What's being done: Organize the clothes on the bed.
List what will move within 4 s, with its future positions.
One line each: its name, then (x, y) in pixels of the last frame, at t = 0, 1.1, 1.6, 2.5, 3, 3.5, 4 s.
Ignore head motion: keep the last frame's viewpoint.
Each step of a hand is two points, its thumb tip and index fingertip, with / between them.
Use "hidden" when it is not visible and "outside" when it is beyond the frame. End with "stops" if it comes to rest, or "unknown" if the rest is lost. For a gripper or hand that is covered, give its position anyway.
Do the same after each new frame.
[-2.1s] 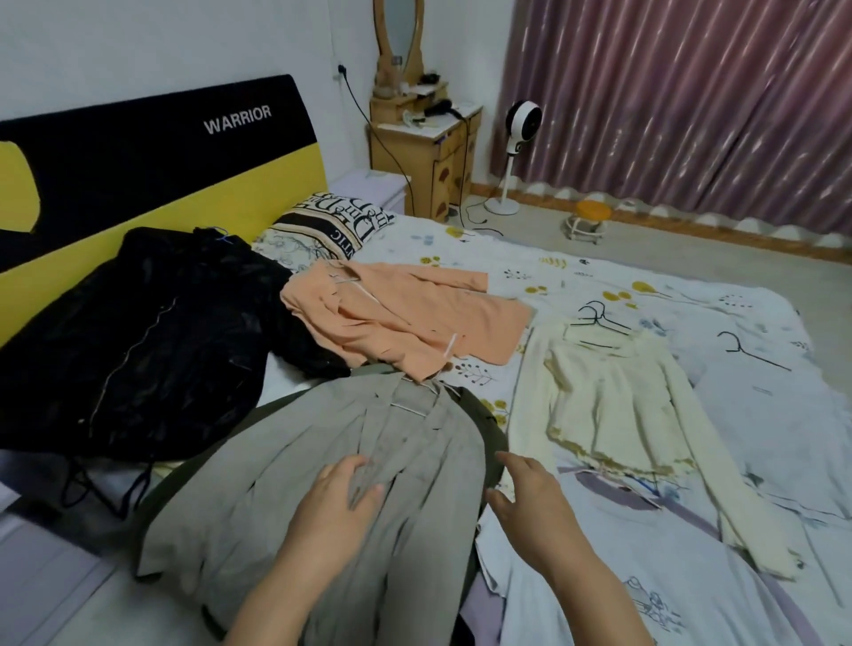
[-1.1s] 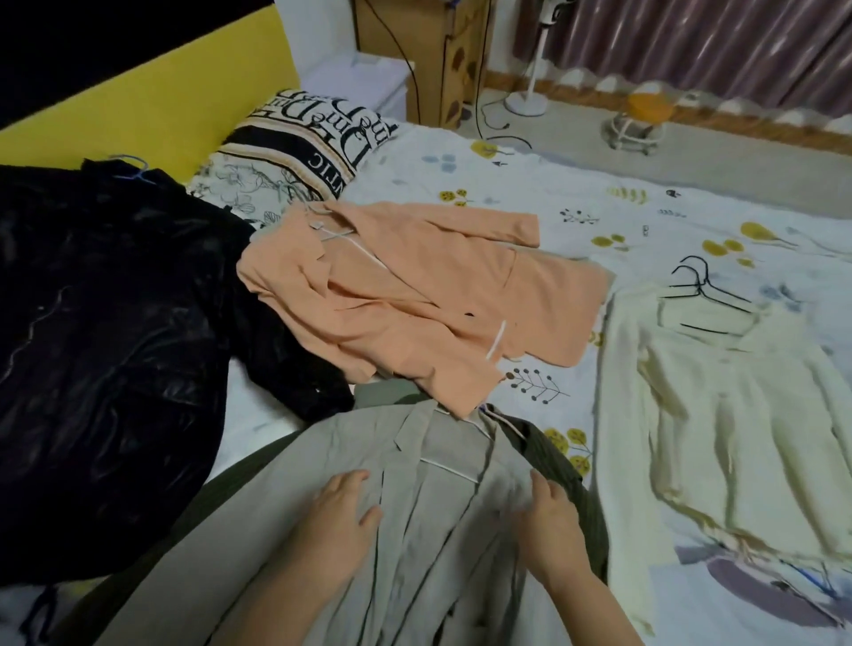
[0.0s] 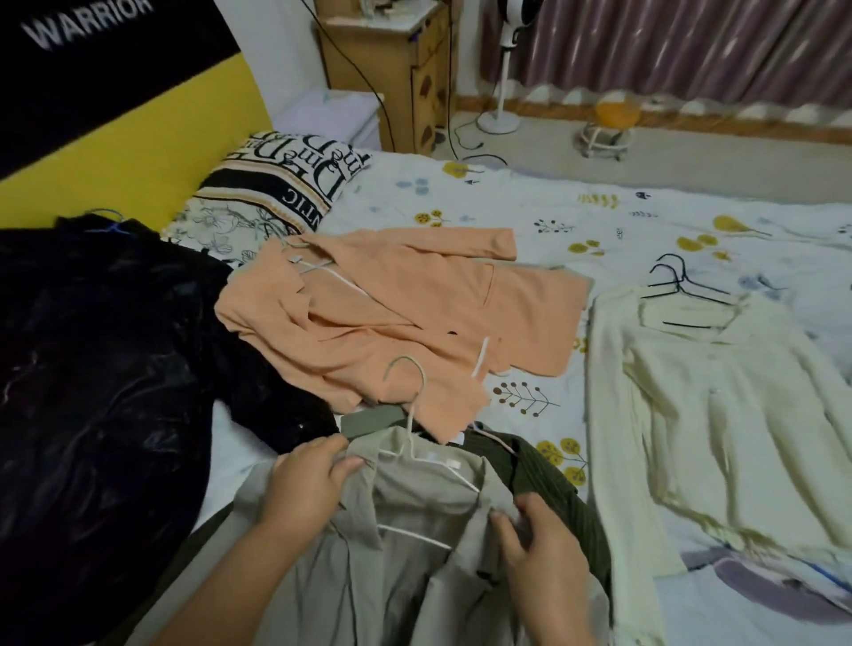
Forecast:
beige-grey blazer on white hanger: (399, 573) outside hidden hidden outside outside outside

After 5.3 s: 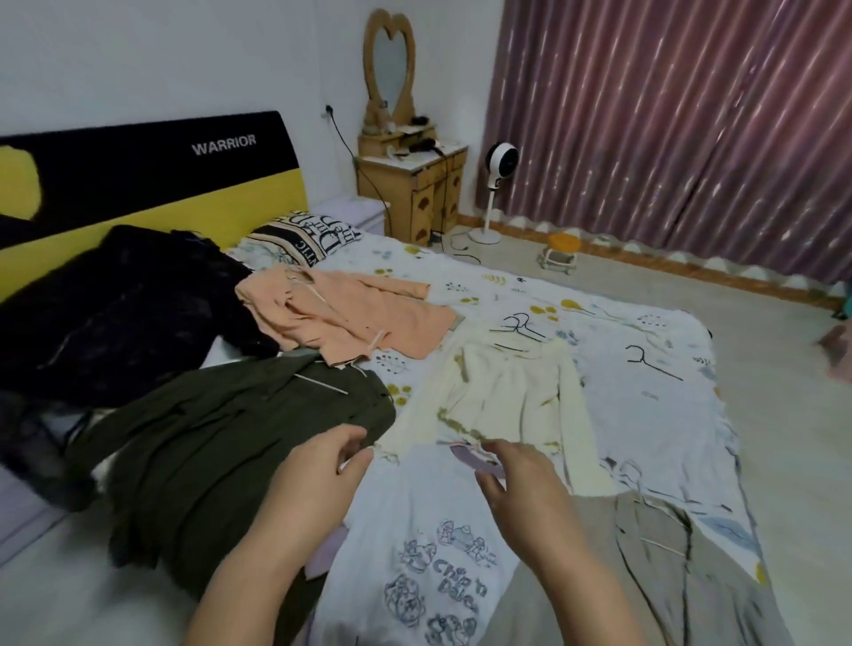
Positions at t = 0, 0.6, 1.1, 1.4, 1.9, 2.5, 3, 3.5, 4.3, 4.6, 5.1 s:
dark green striped shirt on pink hanger: (233, 459) (233, 459) (233, 459) (233, 459) (233, 459) (303, 428) (290, 418) (232, 363) outside outside outside
left hand: (368, 442)/(367, 418) (175, 420)/(179, 405) (253, 337)/(253, 332) (269, 330)/(269, 325) (291, 353)/(293, 343) (306, 361)/(302, 362) (289, 366)/(292, 360) (236, 315)/(238, 306) outside outside outside
right hand: (477, 455)/(478, 425) (308, 396)/(318, 376) (333, 340)/(344, 333) (340, 339)/(352, 330) (346, 371)/(366, 359) (349, 379)/(358, 379) (336, 380)/(350, 377) (301, 326)/(300, 327) (110, 254)/(128, 254) (30, 296)/outside outside

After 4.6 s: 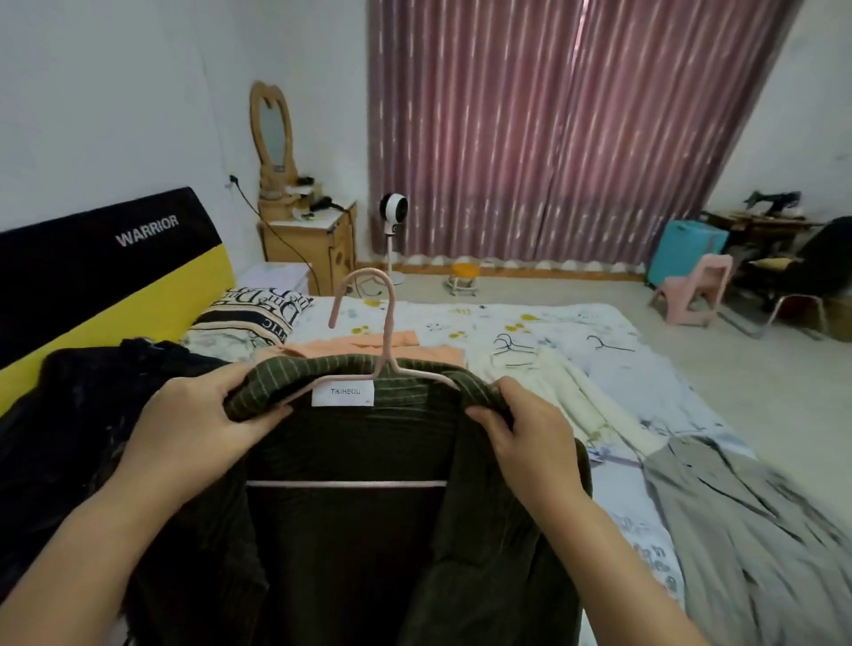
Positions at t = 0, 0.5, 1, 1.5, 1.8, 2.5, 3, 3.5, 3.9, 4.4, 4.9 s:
dark green striped shirt on pink hanger: (353, 539) (477, 615) outside outside outside (811, 484) (713, 496) (701, 550) (720, 525) (668, 488) (668, 488)
left hand: (287, 408)/(282, 379) (386, 492)/(401, 472) (810, 536)/(740, 536) outside outside (775, 387)/(774, 397) (681, 399)/(685, 407) (683, 465)/(663, 455) (691, 429)/(685, 434) (700, 403)/(686, 402) (622, 480)/(583, 458)
right hand: (466, 404)/(497, 423) (689, 512)/(697, 533) outside outside outside outside (761, 419)/(760, 409) (727, 464)/(727, 455) (738, 434)/(737, 439) (733, 408)/(721, 402) (665, 461)/(643, 439)

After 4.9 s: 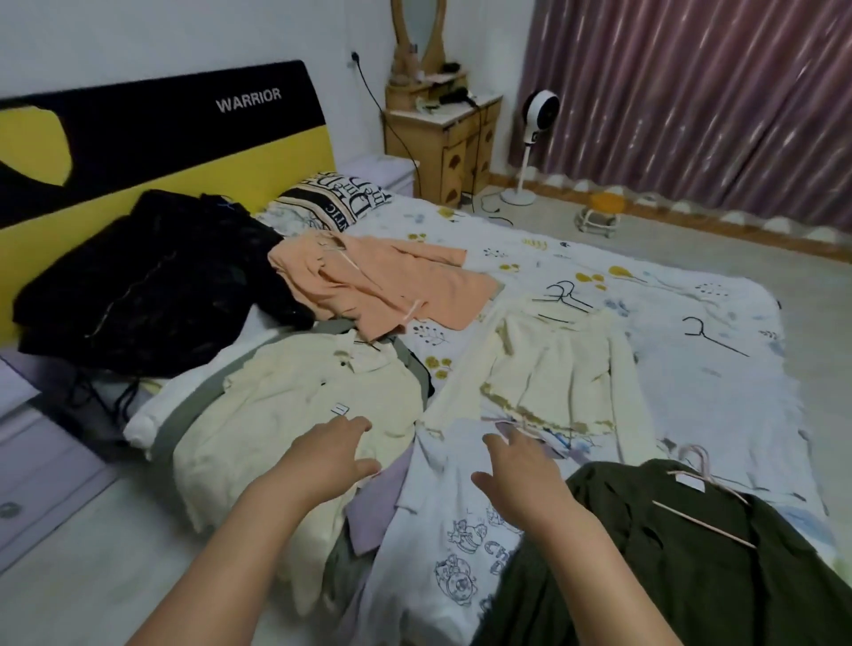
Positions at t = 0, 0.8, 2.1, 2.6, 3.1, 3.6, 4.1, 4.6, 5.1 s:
cream polo shirt on black hanger: (293, 433) (293, 433) (328, 424) (310, 386) (243, 410) (147, 442) (140, 562) outside (485, 634)
left hand: (382, 454)/(373, 413) (296, 372)/(290, 357) (333, 339)/(328, 337) (295, 304)/(285, 301) (191, 295)/(180, 309) (74, 313)/(46, 322) (32, 415)/outside (277, 568)/(239, 572) (445, 471)/(419, 475)
right hand: (472, 464)/(483, 431) (390, 366)/(404, 356) (372, 352)/(385, 353) (347, 315)/(358, 312) (284, 313)/(294, 304) (201, 338)/(220, 324) (189, 493)/(207, 464) outside (606, 537)/(624, 521)

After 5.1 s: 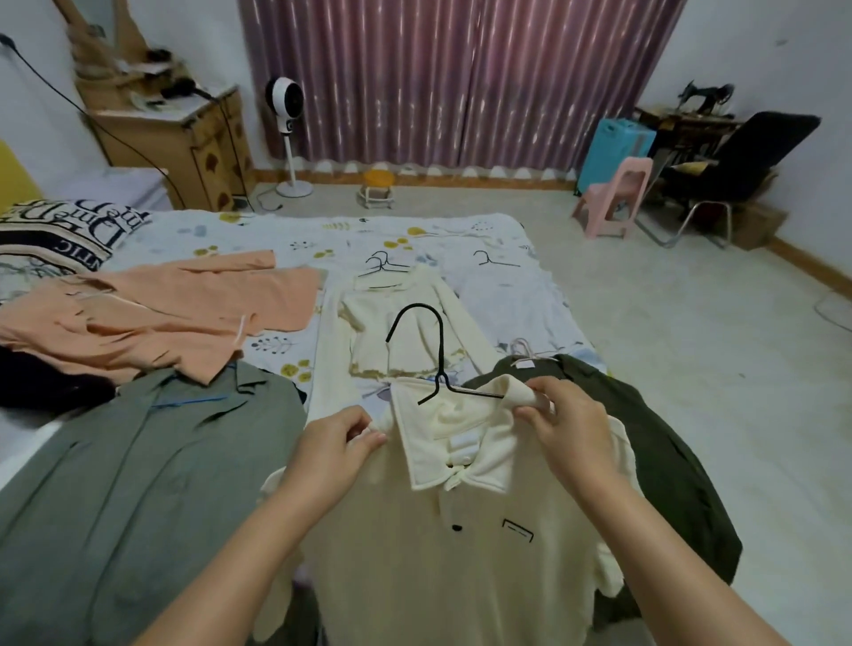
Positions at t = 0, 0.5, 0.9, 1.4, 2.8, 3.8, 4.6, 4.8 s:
cream polo shirt on black hanger: (459, 546) (430, 512) (444, 540) (456, 552) (498, 477) stops
sage green jacket on blue hanger: (140, 506) (140, 506) (140, 506) (140, 506) (140, 506) (140, 506) (234, 515) (222, 515)
left hand: (380, 430)/(362, 443) (379, 351)/(374, 352) (381, 381)/(380, 380) (373, 407)/(371, 390) (85, 437)/(84, 427) (41, 419)/(52, 404) (165, 387)/(157, 376) (163, 377)/(154, 378)
right hand: (517, 404)/(522, 387) (462, 366)/(465, 350) (434, 390)/(447, 375) (437, 398)/(446, 390) (211, 427)/(225, 407) (164, 399)/(182, 377) (239, 381)/(254, 365) (237, 373)/(252, 360)

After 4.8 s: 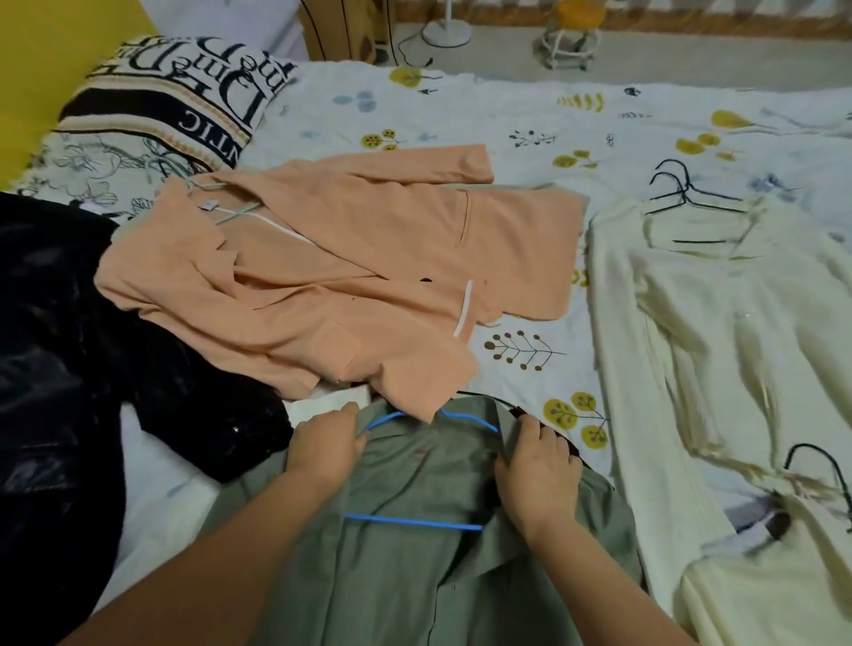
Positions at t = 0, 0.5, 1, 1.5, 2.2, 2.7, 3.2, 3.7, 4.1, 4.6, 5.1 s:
sage green jacket on blue hanger: (413, 566) (397, 580) outside hidden hidden hidden hidden hidden hidden outside outside
left hand: (368, 422)/(350, 415) (268, 522)/(236, 496) unknown
right hand: (503, 445)/(522, 412) (524, 538)/(558, 492) unknown

